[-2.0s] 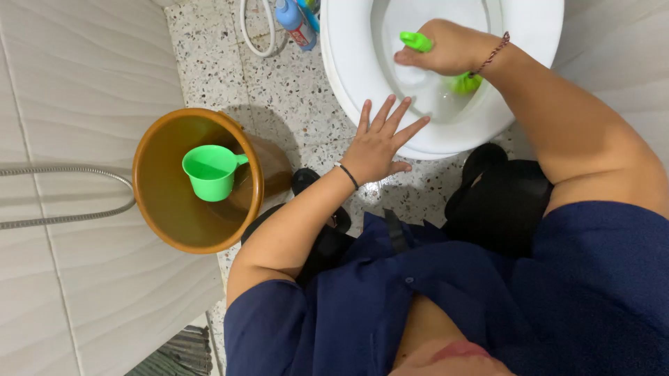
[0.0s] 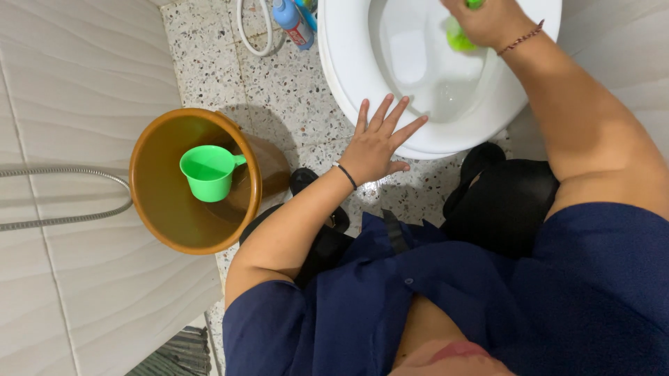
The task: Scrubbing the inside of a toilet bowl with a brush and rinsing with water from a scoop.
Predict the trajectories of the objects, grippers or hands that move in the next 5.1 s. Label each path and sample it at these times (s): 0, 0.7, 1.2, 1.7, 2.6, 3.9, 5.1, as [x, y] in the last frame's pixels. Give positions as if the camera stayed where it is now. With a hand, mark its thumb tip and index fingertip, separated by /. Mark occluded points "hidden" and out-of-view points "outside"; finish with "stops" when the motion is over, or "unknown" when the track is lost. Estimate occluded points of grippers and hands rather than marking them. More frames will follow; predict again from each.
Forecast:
green toilet brush: hidden [417, 52] [446, 44] [467, 4] outside [461, 12] [432, 48]
green plastic water scoop: [209, 171] [209, 171] [209, 171] [209, 171] [213, 146] [231, 150] [354, 17]
left hand: [405, 174]/[426, 118] [407, 173]/[426, 117] [404, 154]/[414, 95] [205, 90]/[206, 90] [254, 117]/[247, 113] [258, 157]/[262, 160] [354, 74]/[349, 32]

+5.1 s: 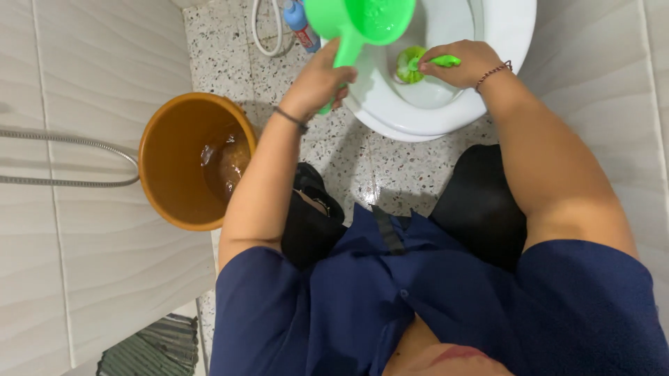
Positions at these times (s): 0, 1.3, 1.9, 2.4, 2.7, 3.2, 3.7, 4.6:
green toilet brush: [426, 64] [435, 54] [437, 52] [428, 52] [415, 58] [423, 24] [452, 41] [451, 21]
green plastic water scoop: [359, 19] [397, 21] [321, 20] [198, 156] [229, 178] [187, 124] stops
left hand: [355, 74]/[354, 37] [348, 68]/[359, 49] [307, 85]/[306, 49] [216, 171]/[217, 175] [231, 158]/[210, 147] [384, 144]/[379, 86] stops
right hand: [420, 70]/[423, 67] [439, 58]/[434, 50] [438, 55]/[436, 51] [418, 43]/[428, 50] [407, 55]/[415, 54] [420, 24]/[424, 22] [447, 3]/[454, 21] [422, 14]/[440, 31]

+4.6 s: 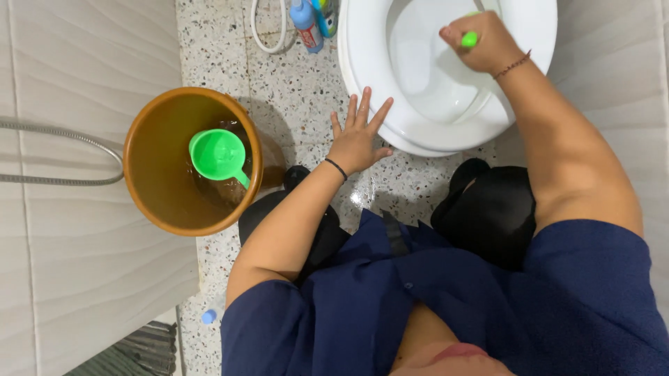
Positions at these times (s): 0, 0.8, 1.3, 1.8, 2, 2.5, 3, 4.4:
green toilet brush: [469, 41] [464, 41] [461, 42] [450, 58] [457, 61] [457, 55] [457, 47] [469, 44]
left hand: [392, 157]/[392, 101] [390, 160]/[392, 103] [389, 160]/[391, 103] [390, 161]/[393, 105] [390, 162]/[392, 106] [390, 162]/[392, 106] [390, 163]/[392, 107] [389, 178]/[395, 122]
right hand: [442, 31]/[456, 49] [431, 44]/[441, 56] [427, 53]/[437, 59] [433, 58]/[448, 69] [432, 46]/[450, 66] [434, 46]/[454, 67] [424, 66]/[440, 73] [435, 63]/[459, 75]

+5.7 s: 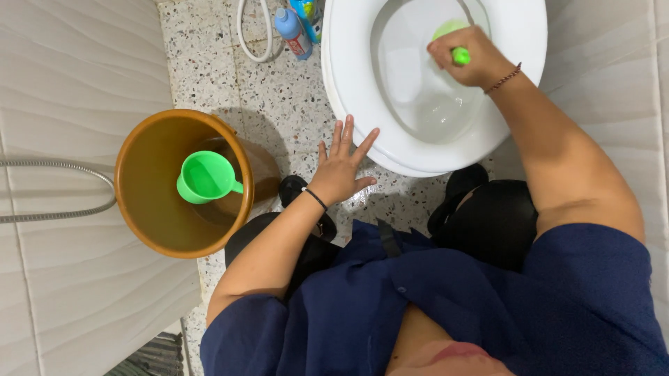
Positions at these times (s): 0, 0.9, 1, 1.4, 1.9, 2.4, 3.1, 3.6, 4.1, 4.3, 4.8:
green toilet brush: [457, 47] [447, 47] [436, 72] [443, 65] [438, 83] [431, 81] [423, 73] [422, 61] [432, 28] [437, 68] [439, 69]
right hand: [429, 48]/[442, 71] [419, 57]/[435, 71] [417, 58]/[435, 79] [421, 55]/[439, 74] [408, 69]/[431, 89] [407, 68]/[428, 88] [416, 71]/[427, 67] [420, 44]/[424, 51] outside/[441, 20] [460, 5]/[449, 43] [453, 15]/[462, 48]

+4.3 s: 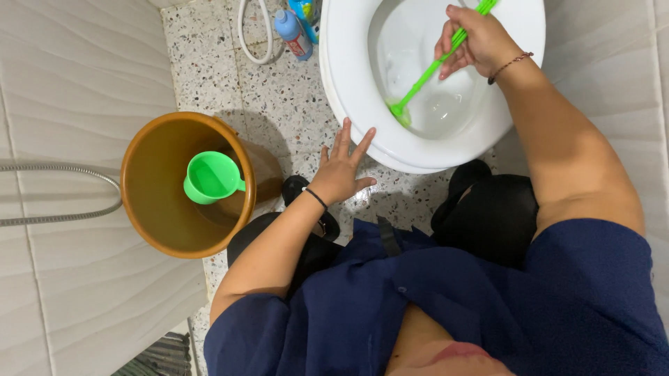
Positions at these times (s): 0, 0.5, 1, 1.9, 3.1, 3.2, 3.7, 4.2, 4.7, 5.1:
green toilet brush: [436, 65] [438, 66] [424, 50] [409, 50] [454, 45] [452, 66] [445, 73] stops
right hand: [457, 1]/[447, 40] [451, 11]/[460, 44] [424, 32]/[429, 54] [403, 75]/[415, 71] [423, 54]/[451, 64] [426, 49]/[457, 66] [418, 57]/[452, 73] [414, 57]/[447, 75] [407, 65]/[442, 78] [414, 53]/[447, 73]

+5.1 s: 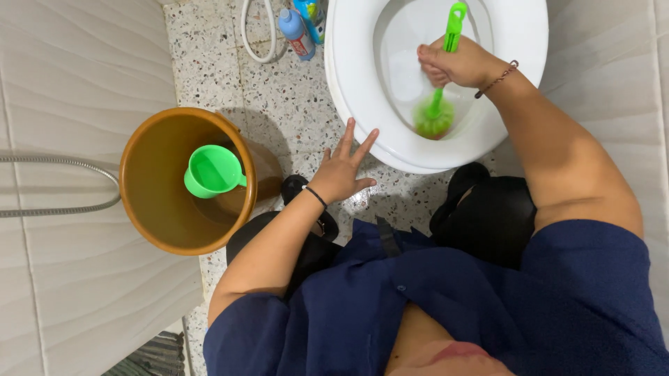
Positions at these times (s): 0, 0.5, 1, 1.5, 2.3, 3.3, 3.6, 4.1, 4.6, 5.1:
green toilet brush: [443, 73] [440, 73] [449, 60] [448, 57] [444, 69] [447, 61] [437, 76] [432, 82] [435, 80] [437, 73]
right hand: [416, 56]/[448, 77] [418, 62]/[431, 76] [420, 62]/[434, 74] [412, 62]/[437, 77] [419, 58]/[449, 75] [407, 79]/[423, 89] [418, 67]/[443, 83] [418, 71]/[445, 87] [417, 68]/[441, 81] [411, 72]/[423, 85]

